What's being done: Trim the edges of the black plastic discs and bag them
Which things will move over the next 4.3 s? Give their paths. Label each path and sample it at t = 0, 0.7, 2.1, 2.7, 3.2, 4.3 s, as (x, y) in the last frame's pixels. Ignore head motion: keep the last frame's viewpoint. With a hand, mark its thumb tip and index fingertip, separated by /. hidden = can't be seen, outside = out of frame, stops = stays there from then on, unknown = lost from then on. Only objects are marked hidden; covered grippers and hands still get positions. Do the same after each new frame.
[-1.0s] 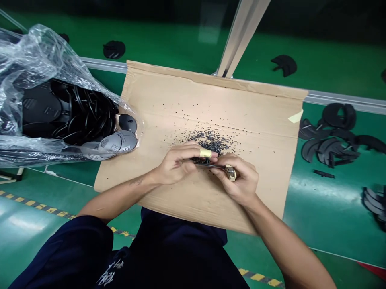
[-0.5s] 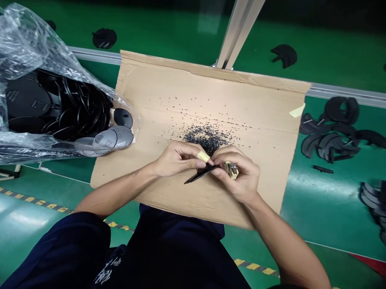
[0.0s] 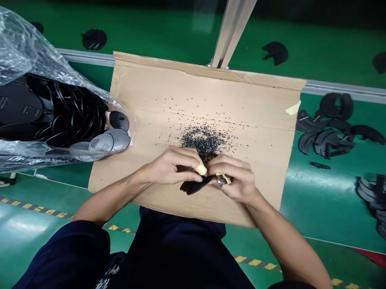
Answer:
yellow-handled cutters: (223, 180) (228, 178) hidden (231, 155) (226, 160) (233, 152)
black plastic disc assembly: (195, 185) (194, 182) (190, 139) (197, 147) (200, 155) (199, 149)
left hand: (207, 182)/(207, 178) (209, 173)/(206, 173) (188, 144)/(193, 159) (206, 154)/(210, 142) (204, 160)/(214, 148) (202, 151)/(207, 145)

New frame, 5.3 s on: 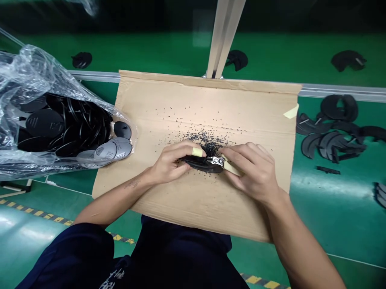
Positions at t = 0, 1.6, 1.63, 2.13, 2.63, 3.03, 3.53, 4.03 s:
yellow-handled cutters: (226, 165) (230, 153) (230, 154) (228, 158) (228, 161) (235, 164) (236, 162) (242, 155)
black plastic disc assembly: (203, 164) (181, 62) (178, 56) (176, 58) (154, 58) stops
notched black plastic disc: (237, 59) (237, 59) (237, 59) (237, 59) (228, 60) (184, 81) (213, 158) (220, 155)
small black plastic disc: hidden hidden hidden hidden hidden hidden (119, 129) (101, 119)
left hand: (195, 159)/(206, 156) (179, 57)/(173, 67) (177, 51)/(173, 60) (178, 53)/(174, 52) (215, 49)/(211, 46) (170, 90)/(166, 93) (123, 141)/(123, 135) (110, 120)/(113, 119)
right hand: (222, 159)/(217, 150) (232, 152)/(228, 145) (232, 153)/(228, 145) (233, 155)/(231, 147) (233, 157)/(230, 150) (232, 158)/(230, 147) (213, 159)/(218, 153) (220, 153)/(224, 149)

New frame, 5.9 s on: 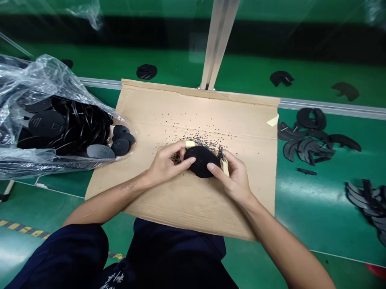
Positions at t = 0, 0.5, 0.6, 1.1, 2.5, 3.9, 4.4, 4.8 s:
yellow-handled cutters: (224, 163) (220, 166) (225, 161) (216, 173) (211, 172) (214, 184) (214, 164) (214, 165)
notched black plastic disc: (202, 161) (200, 161) (199, 159) (196, 167) (193, 168) (194, 177) (191, 160) (190, 162)
left hand: (194, 157)/(191, 154) (195, 158)/(197, 153) (193, 158)/(196, 154) (197, 171)/(200, 159) (197, 172)/(198, 164) (195, 169)/(201, 173) (196, 164)/(199, 156) (197, 166)/(200, 159)
right hand: (207, 162)/(209, 159) (204, 163)/(208, 157) (205, 159)/(211, 153) (202, 168)/(202, 169) (197, 170)/(198, 169) (200, 175)/(204, 176) (210, 161)/(206, 157) (209, 162)/(204, 157)

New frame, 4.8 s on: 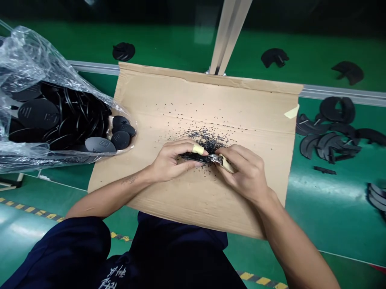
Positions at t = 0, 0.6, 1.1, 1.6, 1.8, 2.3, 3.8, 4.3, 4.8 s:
yellow-handled cutters: (223, 162) (225, 158) (232, 162) (266, 143) (245, 152) (225, 167) (220, 161) (224, 153) (228, 153)
notched black plastic disc: (196, 157) (196, 158) (197, 142) (187, 126) (188, 122) (198, 151) (197, 161) (197, 153) (183, 38)
small black plastic disc: hidden hidden (188, 142) (177, 125) (179, 125) hidden hidden hidden hidden
left hand: (204, 163)/(208, 156) (207, 165)/(212, 154) (195, 145)/(186, 132) (183, 127)/(183, 122) (183, 127)/(184, 120) (200, 153)/(201, 144) (195, 155)/(195, 156) (199, 157)/(194, 150) (187, 16)/(189, 36)
right hand: (217, 158)/(212, 153) (222, 154)/(217, 152) (211, 164)/(217, 146) (249, 143)/(243, 130) (227, 154)/(235, 132) (211, 173)/(209, 151) (220, 158)/(215, 147) (222, 153)/(221, 143) (229, 152)/(228, 140)

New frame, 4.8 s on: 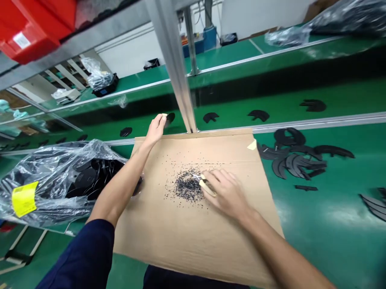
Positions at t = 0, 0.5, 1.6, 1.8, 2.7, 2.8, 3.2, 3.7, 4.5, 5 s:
yellow-handled cutters: (204, 184) (206, 184) (211, 173) (210, 174) (205, 181) (203, 182) (203, 183) (205, 190) (203, 194) (201, 194)
notched black plastic disc: (169, 118) (160, 127) stops
notched black plastic disc: (210, 117) (210, 117) (212, 172) (212, 174) (208, 184) (204, 185) (202, 187) (201, 194) (201, 196) (199, 199)
small black plastic disc: hidden hidden (128, 182) (131, 173) (183, 184) (183, 184) (182, 185) hidden hidden hidden
left hand: (165, 116)/(169, 120) (207, 134)/(206, 138) (123, 180)/(129, 177) (130, 176)/(133, 169) (186, 183)/(181, 177) (187, 184)/(179, 179) (186, 184)/(188, 179) (188, 193)/(189, 190) (184, 194)/(187, 185) (186, 199)/(186, 190)
right hand: (204, 183)/(202, 173) (212, 187)/(208, 180) (194, 182)/(205, 183) unknown

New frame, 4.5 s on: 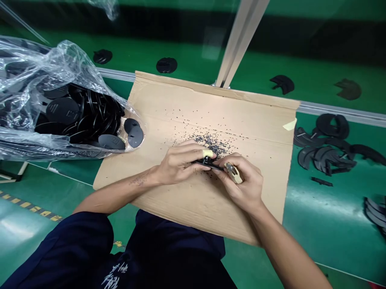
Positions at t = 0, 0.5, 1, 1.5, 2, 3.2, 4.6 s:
yellow-handled cutters: (233, 172) (232, 172) (236, 169) (228, 176) (230, 165) stops
notched black plastic disc: (207, 165) (204, 167) (205, 170) (200, 185) (199, 158) (198, 160) (206, 164)
left hand: (211, 168)/(217, 158) (213, 173)/(214, 163) (208, 162)/(211, 162) (211, 179)/(209, 178) (210, 162)/(213, 154) (211, 166)/(213, 157) (199, 157)/(212, 156)
right hand: (213, 166)/(218, 166) (214, 166)/(217, 168) (214, 169)/(219, 165) (207, 179)/(213, 173) (222, 162)/(221, 157) (233, 156)/(226, 157) (233, 156)/(226, 153)

